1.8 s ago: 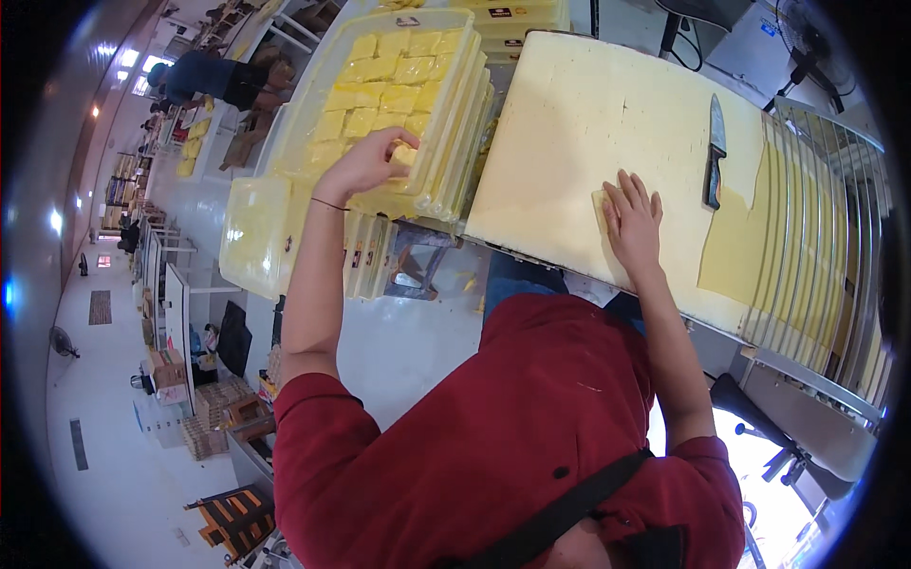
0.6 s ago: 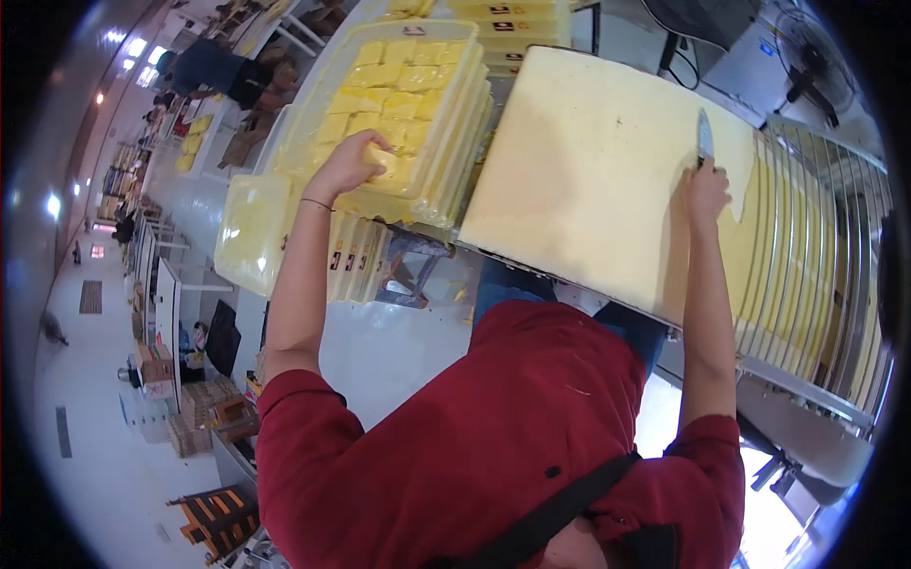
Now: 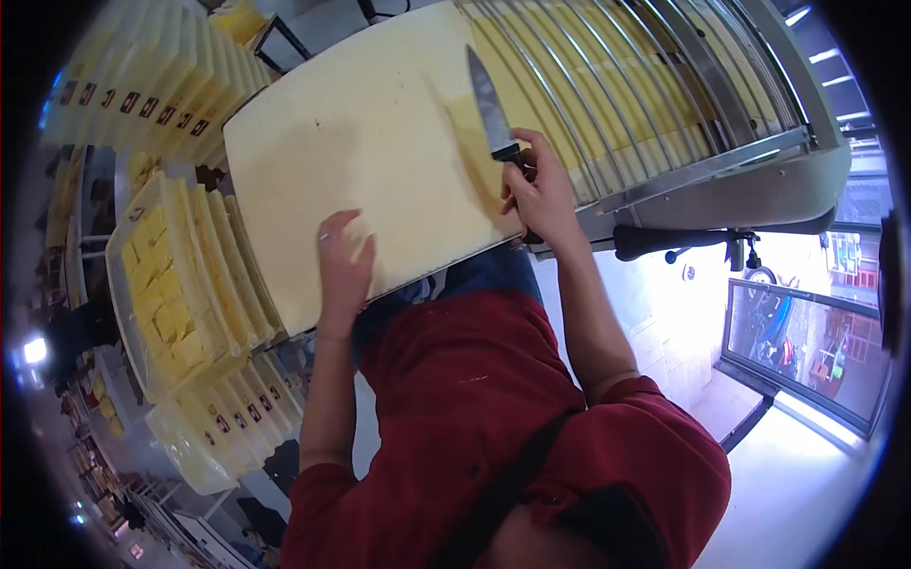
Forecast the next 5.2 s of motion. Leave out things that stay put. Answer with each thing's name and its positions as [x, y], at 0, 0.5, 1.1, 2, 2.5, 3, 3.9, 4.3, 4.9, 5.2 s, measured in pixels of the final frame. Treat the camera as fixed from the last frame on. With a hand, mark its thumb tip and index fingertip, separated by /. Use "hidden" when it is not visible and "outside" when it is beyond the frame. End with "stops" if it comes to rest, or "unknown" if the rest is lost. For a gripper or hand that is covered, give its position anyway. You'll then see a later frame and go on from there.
black-handled kitchen knife: [498, 135] [497, 102] [557, 225] [313, 271] [354, 134] stops
yellow dough strip: hidden [482, 162] [408, 192] hidden hidden hidden hidden hidden hidden hidden
yellow dough square: hidden hidden hidden [377, 254] [197, 318] [179, 342] [187, 347] [187, 347] hidden hidden
yellow dough square: hidden hidden hidden [357, 258] [357, 258] [366, 252] [165, 354] [167, 367] [160, 375] [160, 375]
yellow dough square: hidden hidden hidden [384, 227] [384, 227] [384, 227] [384, 227] [382, 211] [149, 294] [187, 292]
left hand: [366, 239]/[353, 215] [472, 105]/[457, 85] [370, 196]/[364, 183] [364, 251]/[359, 247] [205, 325]/[181, 317] [184, 350]/[170, 339] [170, 356]/[158, 351] [168, 363]/[154, 353] [176, 291]/[174, 287] [208, 298]/[195, 287]
right hand: [505, 171]/[507, 136] [502, 119]/[499, 88] [569, 256]/[561, 209] [424, 261]/[390, 216] [425, 186]/[414, 141] [395, 215]/[390, 207] [410, 196]/[397, 179] [408, 190]/[407, 182] [413, 178]/[402, 151] [423, 181]/[417, 167]

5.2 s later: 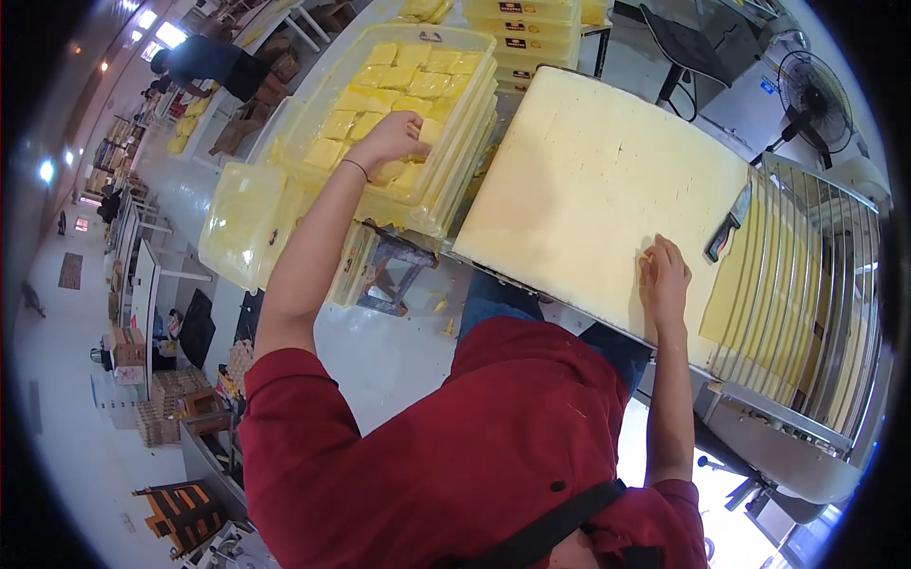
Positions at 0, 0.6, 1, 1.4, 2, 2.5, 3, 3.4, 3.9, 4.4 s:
black-handled kitchen knife: [730, 223] [730, 223] [736, 226] [817, 295] [715, 534] [692, 469] [696, 476] [690, 471] [695, 477] [826, 491]
yellow dough square: [646, 260] [470, 108] [445, 93] hidden hidden hidden hidden hidden hidden hidden
left hand: [428, 155]/[422, 136] [476, 107]/[478, 111] [452, 104]/[447, 92] [429, 101]/[431, 91] [631, 273]/[645, 250] [630, 270]/[642, 244] [631, 274]/[643, 249] [625, 273]/[638, 249] [575, 238]/[579, 209] [650, 235]/[651, 210]
right hand: [646, 261]/[651, 249] [698, 214]/[715, 205] [699, 235]/[716, 233] [770, 302]/[774, 290] [719, 525]/[712, 519] [688, 448]/[686, 446] [697, 455]/[689, 453] [689, 450]/[682, 451] [698, 473]/[694, 467] [824, 472]/[831, 457]

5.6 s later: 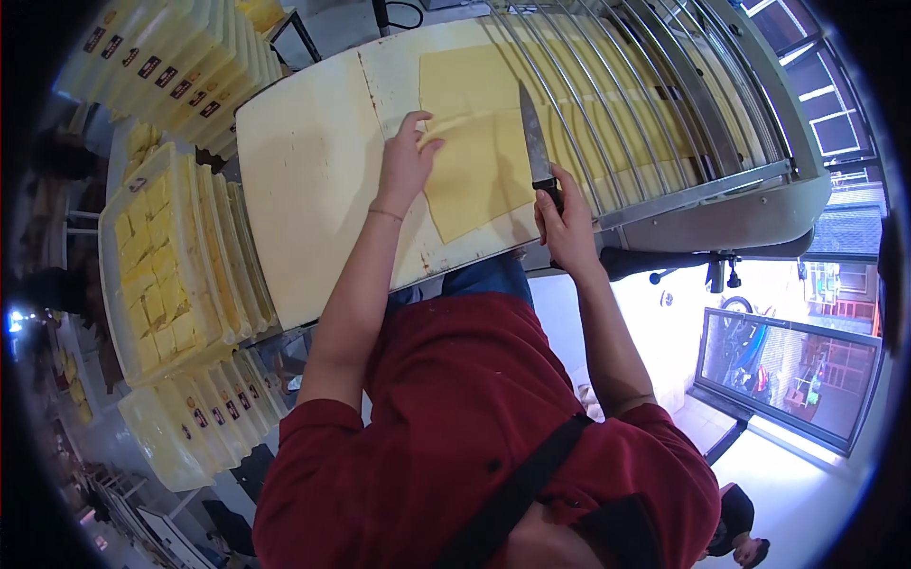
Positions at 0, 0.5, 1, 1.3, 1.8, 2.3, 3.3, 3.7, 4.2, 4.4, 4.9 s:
black-handled kitchen knife: [539, 159] [476, 176] [465, 174] [488, 243] [464, 233] [349, 243] [356, 172] stops
yellow dough strip: hidden hidden [449, 189] [453, 192] [375, 219] [373, 234] hidden hidden hidden hidden hidden
yellow dough square: hidden hidden hidden hidden hidden hidden [110, 342] [143, 230] [149, 221] stops
yellow dough square: hidden hidden hidden hidden hidden hidden [364, 245] [364, 245] [364, 245] [360, 247] [219, 219]
left hand: [441, 144]/[432, 130] [425, 150]/[421, 131] [450, 145]/[428, 128] [457, 150]/[441, 133] [344, 234]/[337, 226] [336, 263]/[322, 254] [150, 290]/[142, 280] [172, 198]/[166, 194] [172, 191]/[161, 196] [181, 202]/[159, 191] [245, 199]/[237, 175]
right hand: [537, 194]/[545, 165] [489, 199]/[489, 163] [483, 189]/[476, 153] [517, 265]/[508, 221] [502, 253]/[489, 208] [422, 255]/[398, 215] [383, 215]/[370, 177] [381, 235]/[368, 216] [379, 233]/[369, 215] [375, 225]/[369, 211] [311, 178]/[307, 157]

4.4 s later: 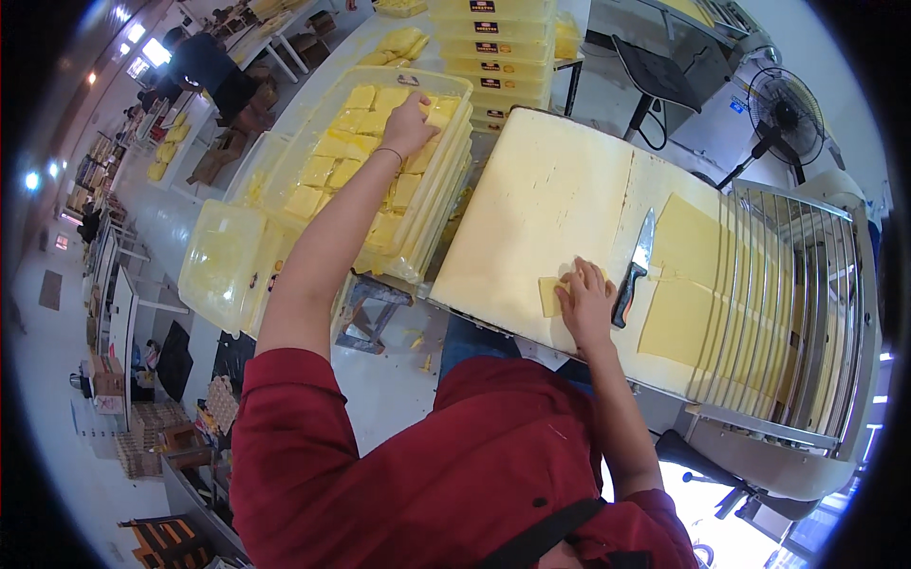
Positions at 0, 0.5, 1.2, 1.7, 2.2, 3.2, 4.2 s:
black-handled kitchen knife: [635, 267] [635, 267] [635, 267] [635, 267] [651, 276] [692, 242] [731, 358]
yellow dough square: [551, 296] [508, 189] [437, 94] [441, 108] hidden hidden hidden
yellow dough square: [589, 284] [589, 284] [584, 291] [486, 191] [380, 176] hidden hidden
left hand: [433, 130]/[423, 104] [523, 191]/[523, 167] [449, 97]/[439, 75] [502, 196]/[503, 189] [376, 186]/[370, 163] [535, 278]/[535, 256] [675, 223]/[672, 205]
right hand: [564, 288]/[568, 275] [580, 226]/[585, 208] [587, 281]/[592, 266] [596, 257]/[615, 238] [639, 296]/[655, 280] [677, 261]/[693, 232] [712, 376]/[727, 348]

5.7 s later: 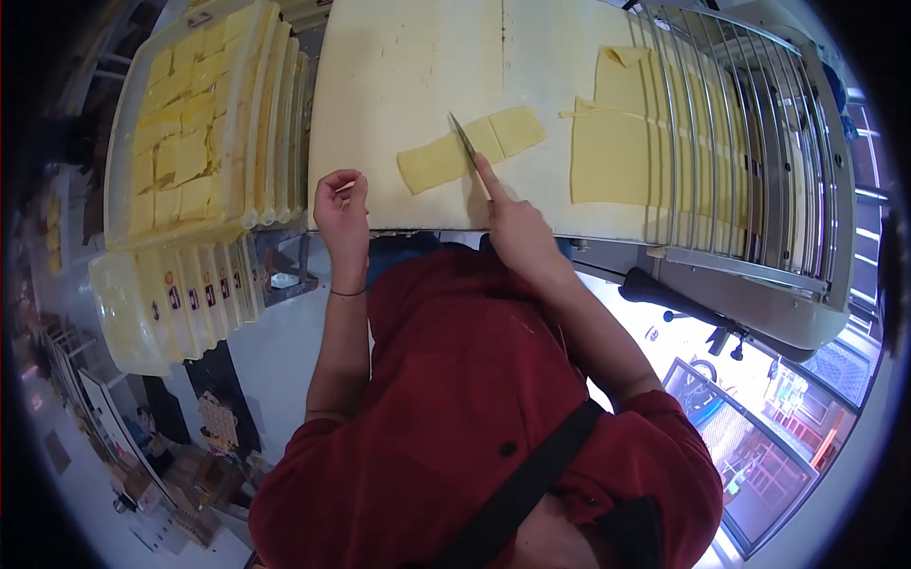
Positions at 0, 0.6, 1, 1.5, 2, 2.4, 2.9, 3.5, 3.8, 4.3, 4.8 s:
black-handled kitchen knife: [473, 156] [536, 116] [570, 104] stops
yellow dough square: hidden [427, 181] [296, 186] [207, 101] [191, 112] [191, 112] [191, 112] hidden hidden hidden hidden
yellow dough square: hidden [449, 155] [449, 155] [442, 159] [279, 69] [207, 71] [193, 74] [193, 74] hidden hidden hidden
yellow dough square: hidden [476, 144] [476, 144] [476, 144] [476, 144] [476, 144] [422, 69] [326, 63] [199, 36] [201, 34] hidden
yellow dough square: [518, 129] [518, 129] [518, 129] [518, 129] [518, 129] [518, 129] [432, 68] [355, 129] [418, 141] [414, 158] [309, 116]
left hand: [362, 179]/[355, 176] [416, 169]/[403, 153] [292, 176]/[290, 165] [207, 98]/[192, 86] [263, 55]/[277, 42] [212, 65]/[204, 56] [396, 81]/[378, 41] [320, 44]/[333, 34] [204, 25]/[209, 15] [220, 27]/[205, 16] [321, 120]/[323, 96]
right hand: [498, 207]/[493, 151] [526, 149]/[547, 101] [462, 154]/[456, 117] [450, 146]/[453, 135] [420, 86]/[426, 42] [479, 140]/[475, 119] [444, 65]/[444, 56] [360, 115]/[356, 114] [406, 141]/[415, 142] [412, 148]/[421, 146] [421, 114]/[409, 68]

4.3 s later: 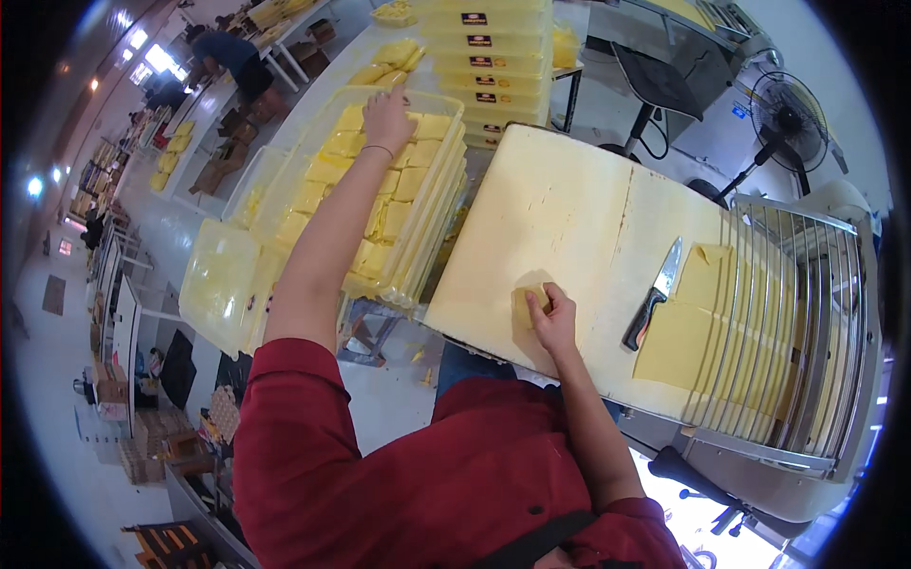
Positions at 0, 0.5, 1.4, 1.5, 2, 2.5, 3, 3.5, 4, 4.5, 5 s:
black-handled kitchen knife: [653, 294] [653, 294] [658, 287] [657, 285] [643, 325] [688, 283] [695, 338] [683, 345] [660, 411] [672, 397] [604, 318]
yellow dough square: [530, 303] [487, 249] hidden hidden hidden hidden hidden hidden hidden hidden hidden
yellow dough strip: hidden hidden hidden hidden hidden hidden hidden [653, 337] [653, 338] [610, 313] [562, 318]
left hand: [415, 114]/[406, 96] [487, 253]/[490, 232] [421, 195]/[408, 161] [498, 244]/[492, 212] [556, 293]/[556, 261] [557, 292]/[556, 261] unknown
right hand: [529, 294]/[536, 294] [552, 277]/[556, 239] [645, 291]/[665, 281] [641, 290]/[654, 284] [636, 343]/[649, 325] [675, 276]/[693, 254] [687, 353]/[701, 329] [676, 366]/[690, 333] [652, 437]/[670, 399] [660, 418]/[680, 381] [592, 365]/[605, 326]

